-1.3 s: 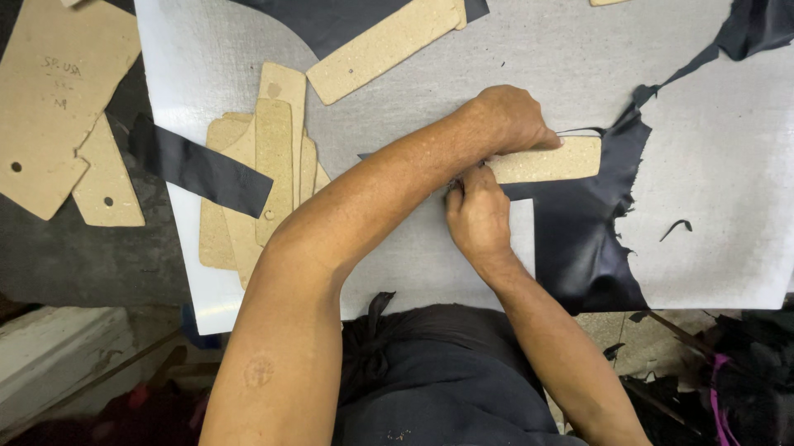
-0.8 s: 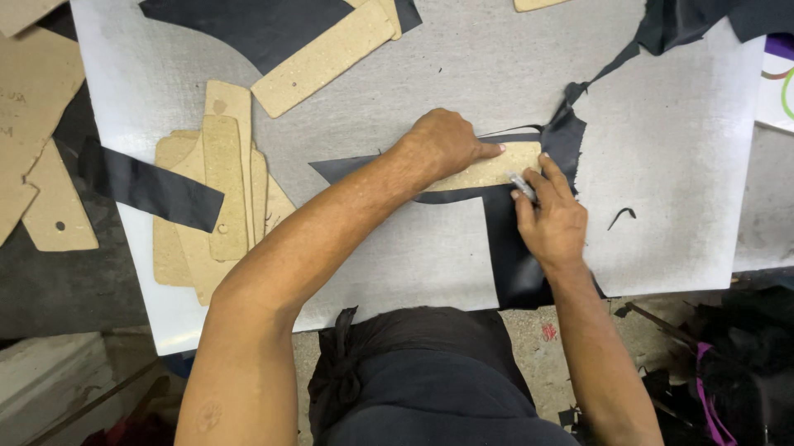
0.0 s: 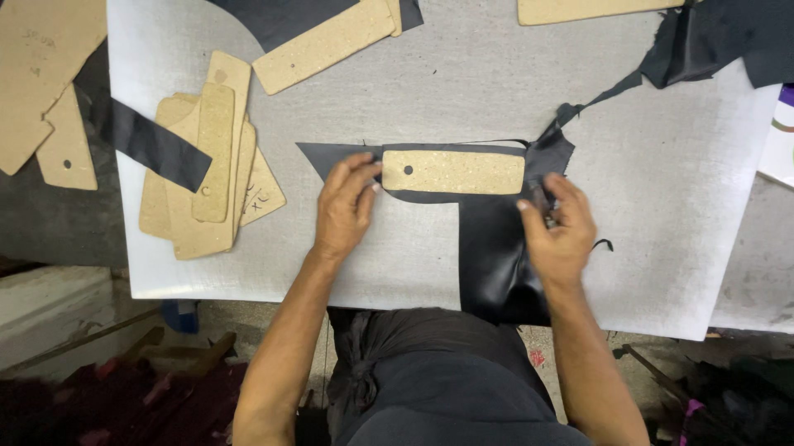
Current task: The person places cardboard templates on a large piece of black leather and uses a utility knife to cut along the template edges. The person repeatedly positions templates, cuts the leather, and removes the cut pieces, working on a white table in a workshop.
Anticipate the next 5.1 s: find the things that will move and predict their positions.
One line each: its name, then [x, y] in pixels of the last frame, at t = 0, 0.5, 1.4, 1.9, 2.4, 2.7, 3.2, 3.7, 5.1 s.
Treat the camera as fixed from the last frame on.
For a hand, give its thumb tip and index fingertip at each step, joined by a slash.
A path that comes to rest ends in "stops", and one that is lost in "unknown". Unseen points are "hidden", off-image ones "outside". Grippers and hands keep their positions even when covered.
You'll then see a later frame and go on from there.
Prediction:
oblong cardboard template with hole: [453, 172] [467, 177] [462, 178] [337, 47] [330, 23] stops
silver utility knife: [541, 198] [414, 195] [541, 204] [573, 132] [494, 223] [678, 214] outside [666, 75] [564, 135]
rectangular black leather strip: hidden hidden hidden [450, 176] [475, 170] [677, 74] outside outside outside
small pointed black leather scrap: [328, 157] [328, 157] [328, 157] [328, 157] [328, 157] [328, 157] [341, 172] [342, 171] hidden
left hand: [378, 186]/[384, 169] [427, 173]/[466, 164] [397, 175]/[455, 170] [357, 101]/[367, 89] [446, 183]/[442, 173] [424, 120]/[424, 100] [341, 165]/[321, 140] [338, 160]/[328, 158] [518, 121]/[520, 92]
right hand: [527, 203]/[547, 180] [441, 210]/[426, 193] [581, 210]/[553, 199] [560, 177]/[531, 175] [481, 204]/[498, 159] [666, 99]/[664, 122] outside [652, 83]/[674, 74] [548, 153]/[524, 143]

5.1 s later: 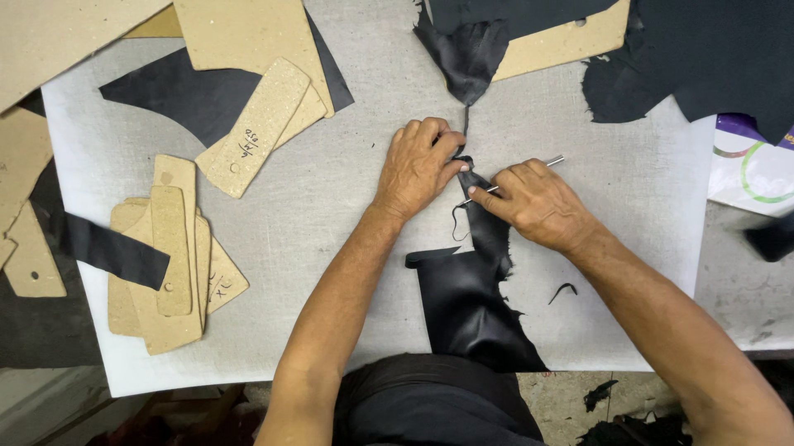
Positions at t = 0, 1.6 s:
silver utility knife: [511, 181] [628, 112]
ragged black leather remnant: [469, 304] [463, 285]
left hand: [467, 169]/[464, 143] [350, 195]/[336, 141]
right hand: [500, 198]/[475, 191] [464, 240]/[485, 236]

